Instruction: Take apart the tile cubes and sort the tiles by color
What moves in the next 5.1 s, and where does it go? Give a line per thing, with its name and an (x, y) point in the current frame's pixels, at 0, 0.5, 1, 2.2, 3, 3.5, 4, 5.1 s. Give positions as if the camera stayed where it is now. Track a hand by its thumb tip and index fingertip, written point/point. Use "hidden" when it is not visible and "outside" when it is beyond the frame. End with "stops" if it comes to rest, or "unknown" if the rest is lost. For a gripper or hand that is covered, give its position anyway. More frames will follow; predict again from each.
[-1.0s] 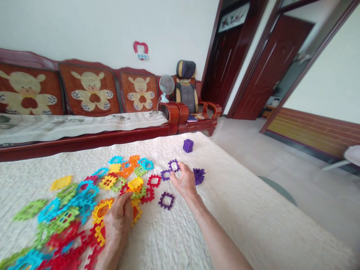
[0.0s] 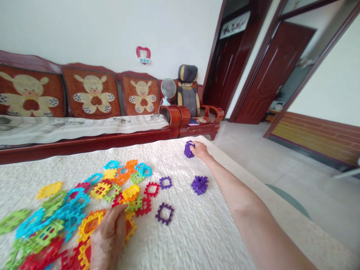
purple open-center tile: (165, 182) (165, 182) (161, 185) (161, 180) (160, 183) (191, 145) stops
right hand: (192, 146)/(192, 144) (197, 141)/(195, 138) (161, 190)/(163, 182) (165, 185)/(165, 173) (163, 191)/(163, 183) (192, 150)/(193, 144) (192, 146)/(193, 141) (193, 191)/(207, 172)

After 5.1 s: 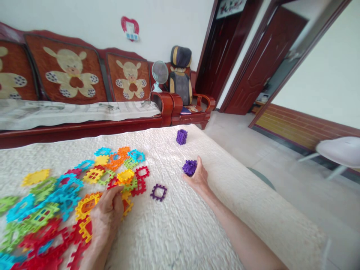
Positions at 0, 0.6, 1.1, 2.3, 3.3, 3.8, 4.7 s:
small stack of purple tiles: (190, 167) (190, 162) hidden (186, 144) stops
dark purple square frame tile: (159, 193) (159, 193) (159, 193) (159, 193) (157, 193) (158, 194) (148, 205)
left hand: (118, 194)/(123, 188) (118, 193)/(123, 189) (118, 194)/(123, 190) (118, 193)/(123, 189) (121, 189)/(129, 186) (110, 262)/(125, 241) (113, 250)/(120, 229)

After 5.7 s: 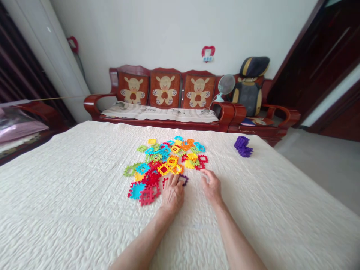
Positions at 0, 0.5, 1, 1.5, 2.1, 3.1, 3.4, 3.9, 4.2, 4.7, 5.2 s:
dark purple square frame tile: (183, 180) (183, 180) (183, 180) (183, 180) (183, 180) (183, 180) (183, 180) (183, 180) (183, 180) (201, 170) (215, 173)
solid blue tile: (137, 191) (137, 191) (145, 183) (152, 178) (176, 163) (177, 155) stops
red lattice tile: (148, 196) (148, 196) (151, 193) (158, 190) (158, 190) (158, 190) (158, 190) (158, 189) (159, 189) (156, 183) (156, 183)
red cutout tile: hidden (166, 174) (176, 185) (176, 185) (176, 185) (176, 185) (176, 185) (176, 185) (182, 175) hidden hidden
left hand: (180, 186)/(184, 184) (170, 179)/(176, 173) (145, 180)/(145, 179) (147, 172)/(150, 171) (174, 159)/(177, 158) (164, 151)/(165, 149) (173, 149)/(172, 144) (171, 193)/(174, 174) (176, 177)/(177, 172) (185, 160)/(188, 159) (188, 165)/(190, 164)
right hand: (202, 177)/(198, 171) (204, 174)/(201, 172) (204, 174)/(202, 170) (204, 174)/(201, 170) (206, 173)/(203, 169) (204, 174)/(201, 170) (204, 174)/(201, 170) (204, 174)/(201, 170) (201, 174)/(197, 170) (204, 170)/(199, 172) (208, 178)/(213, 173)

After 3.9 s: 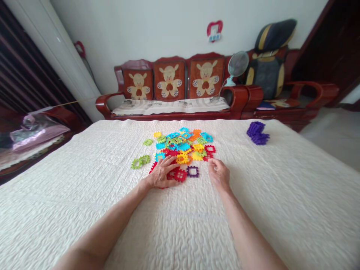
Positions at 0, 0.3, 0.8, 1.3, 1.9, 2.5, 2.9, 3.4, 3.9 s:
dark purple square frame tile: (193, 172) (193, 172) (206, 160) (223, 163) (277, 149) (278, 147) (276, 146) (277, 147) (278, 148)
red cutout tile: (180, 175) (186, 165) hidden hidden hidden hidden hidden hidden hidden
left hand: (178, 184)/(180, 165) (182, 168)/(184, 163) (191, 150)/(194, 149) (195, 155)/(197, 155) stops
right hand: (211, 164)/(208, 160) (208, 164)/(205, 161) (211, 160)/(206, 163) (217, 168)/(222, 163) (271, 153)/(275, 152) (275, 150)/(278, 149) (274, 149)/(278, 148) (276, 150)/(280, 148) (259, 148)/(257, 142)

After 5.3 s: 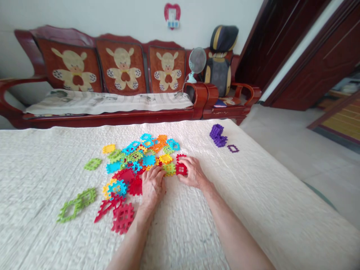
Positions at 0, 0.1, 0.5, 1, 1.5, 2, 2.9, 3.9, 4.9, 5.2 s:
red round-hole tile: (181, 158) (184, 157) (188, 159) (189, 158) (189, 158) (202, 159) (199, 157) stops
red window tile: (181, 170) (183, 168) (190, 160) (192, 160) (191, 160) (199, 155) (216, 155) (221, 153) stops
right hand: (179, 174)/(178, 162) (180, 172)/(180, 160) (189, 161)/(187, 154) (191, 159)/(194, 149) (190, 163)/(191, 155) (199, 160)/(200, 151) (214, 159)/(216, 153) (221, 157)/(222, 154) (198, 162)/(199, 153) (200, 160)/(200, 149)

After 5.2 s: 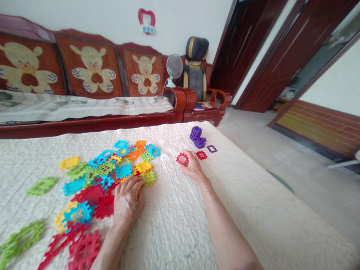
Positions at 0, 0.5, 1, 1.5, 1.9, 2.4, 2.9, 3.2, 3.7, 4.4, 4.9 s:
red round-hole tile: (182, 159) (202, 155) (188, 159) (204, 153) (203, 155) stops
left hand: (140, 186)/(144, 183) (140, 187)/(144, 183) (140, 187)/(144, 183) (140, 187)/(144, 182) (140, 188)/(144, 182) (140, 188)/(144, 183) (140, 188)/(144, 182) (140, 188)/(145, 183) (140, 188)/(144, 183) (139, 185)/(146, 181) (150, 189)/(156, 186)
right hand: (181, 164)/(181, 152) (201, 158)/(206, 151) (188, 163)/(188, 154) (200, 157)/(203, 148) (200, 156)/(204, 150) (199, 157)/(200, 147) (201, 159)/(205, 149) (202, 158)/(205, 152) (202, 159)/(204, 153) (179, 166)/(175, 161) (178, 166)/(174, 164)

